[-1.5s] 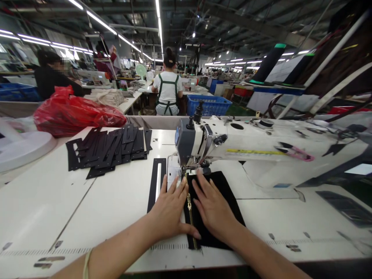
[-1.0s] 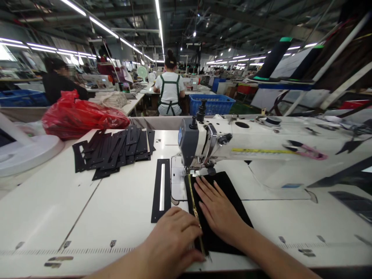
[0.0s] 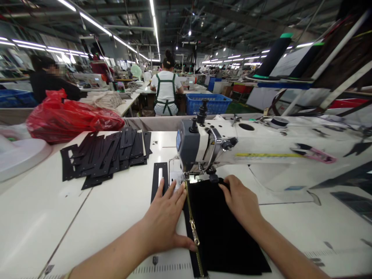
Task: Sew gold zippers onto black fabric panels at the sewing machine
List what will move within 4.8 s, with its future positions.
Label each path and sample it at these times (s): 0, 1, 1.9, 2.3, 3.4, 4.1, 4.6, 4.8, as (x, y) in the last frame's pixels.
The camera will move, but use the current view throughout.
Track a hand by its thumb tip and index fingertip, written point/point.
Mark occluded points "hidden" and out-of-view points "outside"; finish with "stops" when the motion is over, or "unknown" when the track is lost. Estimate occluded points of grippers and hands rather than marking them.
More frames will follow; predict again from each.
black fabric panel with gold zipper: (221, 226) (218, 227) (223, 220) (219, 216) (217, 222) (221, 218) (221, 208) (220, 202)
black slotted zipper facing strip: (160, 181) (164, 240) (192, 224) (186, 215) (186, 219) (191, 216) (193, 209) (193, 205)
left hand: (202, 253)/(190, 190) (153, 227)/(167, 211) (185, 208)/(192, 199) (177, 207)/(189, 196) (180, 205)/(191, 195) (183, 206)/(192, 198) (186, 196)/(194, 190) (188, 193)/(194, 186)
right hand: (223, 182)/(224, 181) (199, 213)/(191, 196) (202, 216)/(194, 190) (202, 213)/(195, 189) (205, 214)/(201, 188) (204, 220)/(190, 194) (203, 209)/(190, 188) (202, 205)/(189, 185)

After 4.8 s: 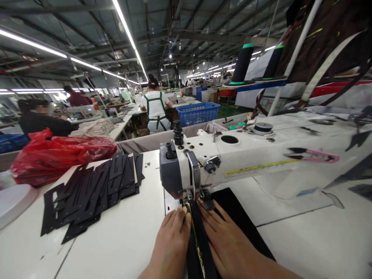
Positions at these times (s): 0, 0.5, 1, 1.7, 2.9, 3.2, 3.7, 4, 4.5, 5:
black fabric panel with gold zipper: (227, 232) (228, 229) (230, 232) (229, 238) (231, 237) (227, 222) (224, 213) (223, 211) (222, 213) (223, 210)
black slotted zipper facing strip: (196, 240) (198, 236) (198, 239) (199, 251) (200, 242) (198, 228) (196, 216) (194, 218) (197, 223) (200, 221)
left hand: (187, 226)/(193, 214) (188, 230)/(194, 216) (190, 229)/(195, 215) (185, 222)/(194, 214) (189, 236)/(195, 228) (191, 227)/(195, 220) (182, 221)/(190, 213) (180, 239)/(192, 216) (188, 232)/(197, 220) (190, 231)/(197, 220)
right hand: (207, 239)/(187, 215) (210, 241)/(188, 217) (208, 242)/(190, 217) (214, 259)/(199, 246) outside (215, 269)/(200, 265) (207, 252)/(196, 246) (198, 228)/(194, 223) (200, 209)/(197, 209) (200, 195)/(201, 200)

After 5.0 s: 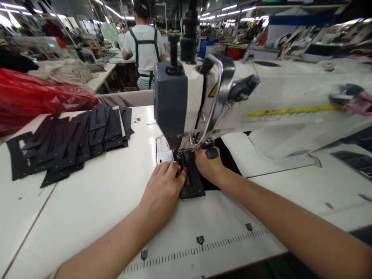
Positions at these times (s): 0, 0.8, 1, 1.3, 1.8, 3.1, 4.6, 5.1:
black fabric panel with gold zipper: (215, 164) (218, 163) (217, 162) (216, 156) (216, 150) (212, 150) (229, 191) (217, 185)
black slotted zipper facing strip: (190, 174) (188, 169) (188, 167) (186, 163) (185, 159) (182, 160) (208, 153) (208, 162)
left hand: (180, 180)/(188, 172) (180, 183)/(189, 182) (180, 177)/(187, 174) (181, 174)/(185, 170) (178, 168)/(183, 163) (174, 164)/(179, 166) (185, 214)/(199, 213) (225, 228)/(230, 199)
right hand: (192, 152)/(192, 157) (199, 186)/(184, 184) (196, 179)/(186, 181) (193, 170)/(188, 176) (192, 158)/(187, 168) (194, 160)/(184, 162) unknown

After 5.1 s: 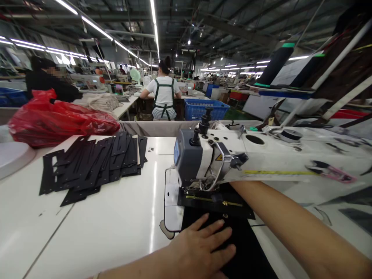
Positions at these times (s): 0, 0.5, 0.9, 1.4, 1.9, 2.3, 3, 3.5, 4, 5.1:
black fabric panel with gold zipper: (224, 229) (228, 229) (224, 231) (226, 230) (226, 231) (225, 227) (224, 220) (222, 223) (206, 244) (223, 230)
black slotted zipper facing strip: (215, 201) (216, 201) (222, 195) (221, 194) (220, 192) (220, 190) (218, 189) (215, 189) (197, 233) (213, 223)
left hand: outside/(237, 248) (189, 212)/(192, 206) (181, 193)/(184, 194) (183, 205)/(190, 203) (186, 204)/(190, 201) (185, 199)/(189, 199) (182, 196)/(186, 199) (181, 198)/(185, 199) (174, 228)/(184, 215) (208, 228)/(211, 216)

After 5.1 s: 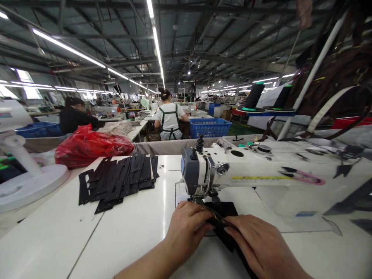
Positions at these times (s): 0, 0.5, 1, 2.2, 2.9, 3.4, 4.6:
black fabric panel with gold zipper: (222, 223) (220, 225) (229, 241) (235, 245) (237, 247) (237, 249) (234, 243)
black slotted zipper facing strip: (214, 219) (214, 213) (203, 238) (210, 254) (211, 250) (212, 253) (209, 244)
left hand: (212, 226)/(214, 216) (208, 215)/(210, 218) (200, 242)/(216, 234) (196, 225)/(198, 224) (196, 223)/(201, 213) (196, 223)/(200, 216) (205, 245)/(209, 234)
right hand: (232, 228)/(223, 225) (229, 239)/(217, 228) (221, 199)/(219, 191) (232, 195)/(228, 199) (208, 217)/(202, 206) (208, 218)/(203, 206) outside/(208, 273)

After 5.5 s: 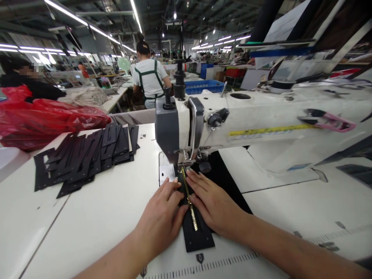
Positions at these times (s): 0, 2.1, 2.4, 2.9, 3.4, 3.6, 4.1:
black fabric panel with gold zipper: (215, 194) (209, 179) (208, 180) (211, 176) (209, 170) (209, 171) (207, 166)
black slotted zipper facing strip: (192, 208) (185, 186) (184, 185) (184, 179) (182, 174) (182, 175) (181, 172)
left hand: (183, 204)/(188, 200) (177, 192)/(181, 190) (177, 197)/(184, 192) (178, 194)/(186, 188) (176, 189)/(183, 183) (177, 192)/(183, 188) (177, 181)/(182, 180)

